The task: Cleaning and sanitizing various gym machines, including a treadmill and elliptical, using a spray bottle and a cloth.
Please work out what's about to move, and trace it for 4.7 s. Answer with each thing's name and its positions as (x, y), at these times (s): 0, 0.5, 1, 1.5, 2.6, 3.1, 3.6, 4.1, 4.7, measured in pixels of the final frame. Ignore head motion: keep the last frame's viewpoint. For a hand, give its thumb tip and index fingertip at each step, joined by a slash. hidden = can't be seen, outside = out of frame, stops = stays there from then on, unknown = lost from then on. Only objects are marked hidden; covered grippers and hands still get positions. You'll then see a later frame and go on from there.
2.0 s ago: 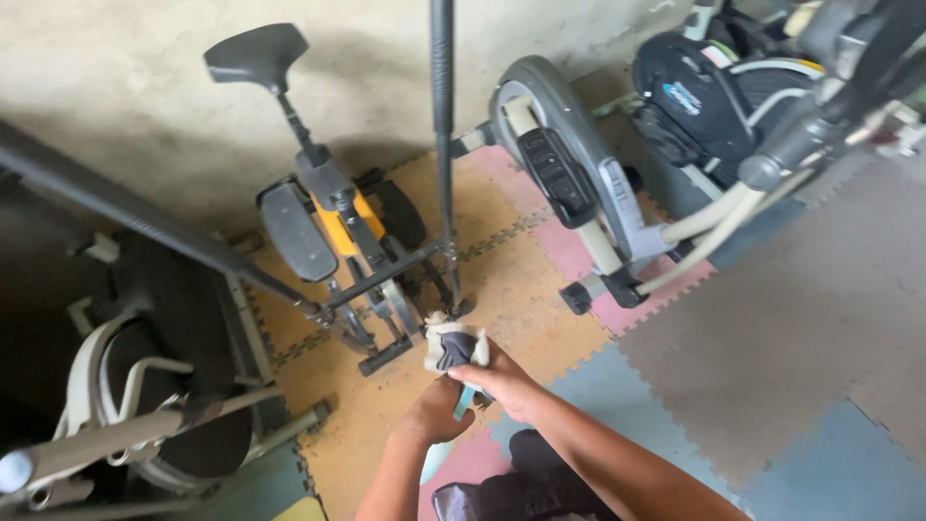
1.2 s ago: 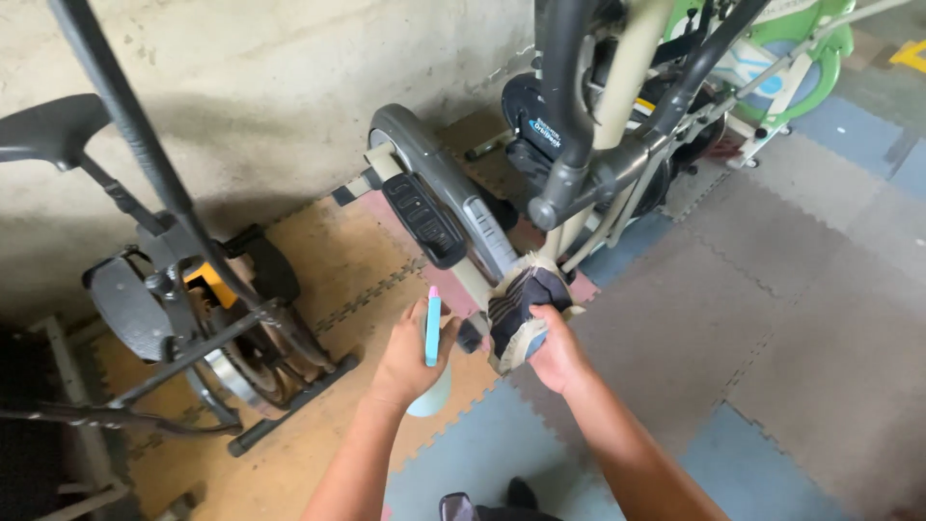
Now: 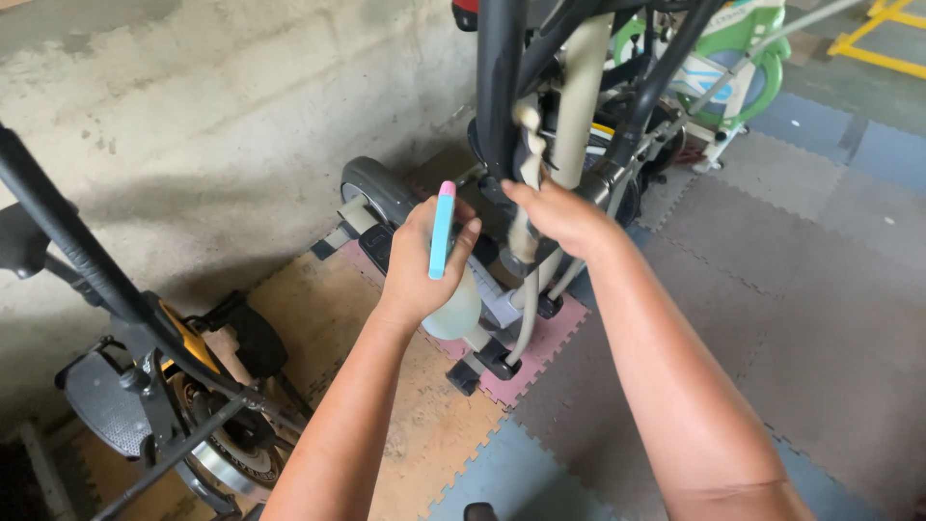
spray bottle with blue trigger head and pink nozzle: (449, 282) (518, 199) (531, 201) (510, 205) (517, 224) (514, 232) (559, 217) (578, 247) (552, 238)
dark gray and cream cleaning cloth: (530, 166) (542, 114) (510, 181) (524, 243) (524, 247) (547, 209) (518, 236) (522, 231) (532, 242)
left hand: (473, 233)/(466, 216) (531, 181)/(542, 146) (532, 170)/(535, 135) (515, 180)/(519, 147) (523, 197)/(520, 152) (522, 202)/(520, 160) (544, 201)/(543, 172) (573, 218)/(567, 197) (549, 219)/(547, 198)
right hand: (508, 185)/(519, 158) (543, 126)/(511, 142) (510, 149)/(486, 159) (524, 250)/(537, 218) (501, 268)/(542, 227) (551, 253)/(552, 200) (538, 276)/(512, 246) (550, 269)/(531, 253) (526, 284)/(517, 229)

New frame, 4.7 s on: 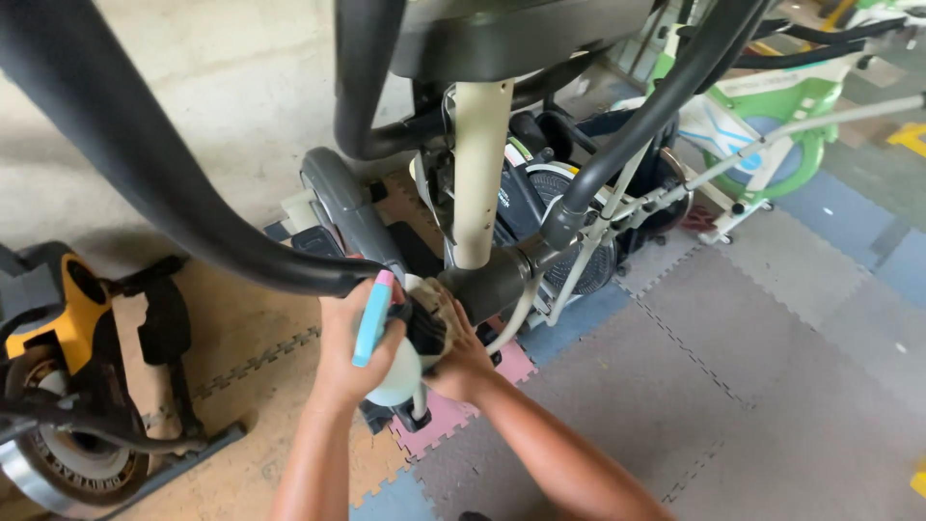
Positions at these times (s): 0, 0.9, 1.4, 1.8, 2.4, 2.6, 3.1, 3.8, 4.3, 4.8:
spray bottle with blue trigger head and pink nozzle: (386, 355) (384, 354) (382, 352) (382, 355) (408, 353) (417, 354) (427, 351) (406, 438) (367, 486) (406, 491)
dark gray and cream cleaning cloth: (431, 318) (477, 320) (466, 334) (454, 347) (472, 293) (461, 290) (490, 290) (481, 367) (374, 399) (396, 399)
left hand: (395, 326)/(395, 301) (407, 345)/(419, 317) (405, 348)/(416, 317) (399, 347)/(410, 313) (430, 329)/(435, 305) (434, 329)/(437, 303) (444, 322)/(449, 299) (432, 410)/(444, 382) (385, 447)/(385, 419) (438, 467)/(421, 415)
right hand: (410, 367)/(415, 300) (425, 353)/(449, 312) (459, 319)/(453, 311) (473, 317)/(453, 318) (452, 295)/(439, 280) (436, 296)/(435, 292) (445, 298)/(443, 290) (494, 332)/(464, 340) (410, 458)/(416, 420) (394, 477)/(391, 435)

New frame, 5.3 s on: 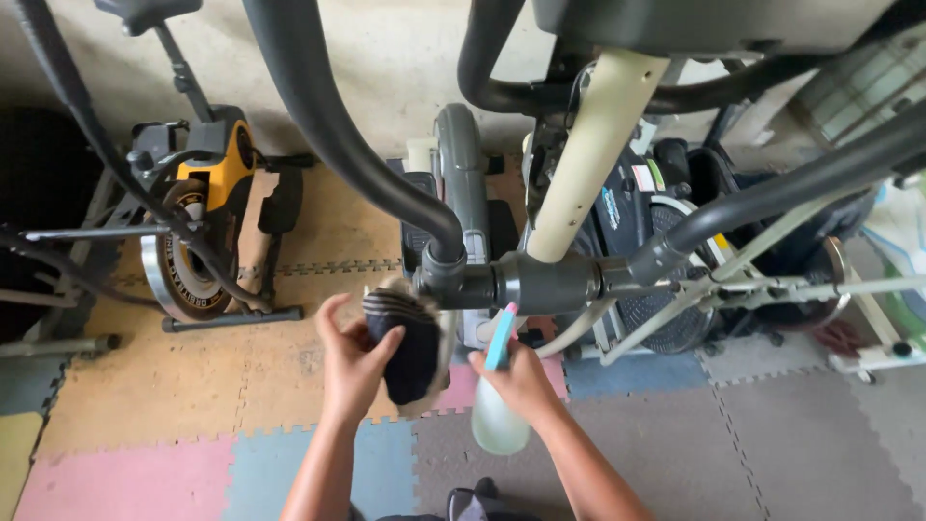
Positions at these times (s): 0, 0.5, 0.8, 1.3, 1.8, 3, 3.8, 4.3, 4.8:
spray bottle with blue trigger head and pink nozzle: (501, 395) (527, 409) (455, 383) (444, 413) (460, 315) (448, 338) (451, 343) (442, 343) (435, 348)
dark gray and cream cleaning cloth: (407, 344) (376, 333) (424, 254) (404, 232) (415, 235) (388, 252) (388, 314) (380, 298) (404, 318)
left hand: (395, 330)/(364, 300) (363, 312)/(370, 303) (423, 256)/(385, 198) (433, 238)/(425, 231) (448, 229)/(425, 225) (398, 247)/(404, 234) (405, 254)/(419, 261) (430, 259)/(436, 264) (375, 283)/(393, 278)
right hand: (474, 358)/(482, 357) (498, 381)/(506, 379) (441, 382)/(445, 376) (418, 389)/(434, 363) (452, 311)/(464, 298) (430, 317)/(433, 264) (435, 326)/(430, 273) (429, 323)/(421, 276) (423, 325)/(418, 271)

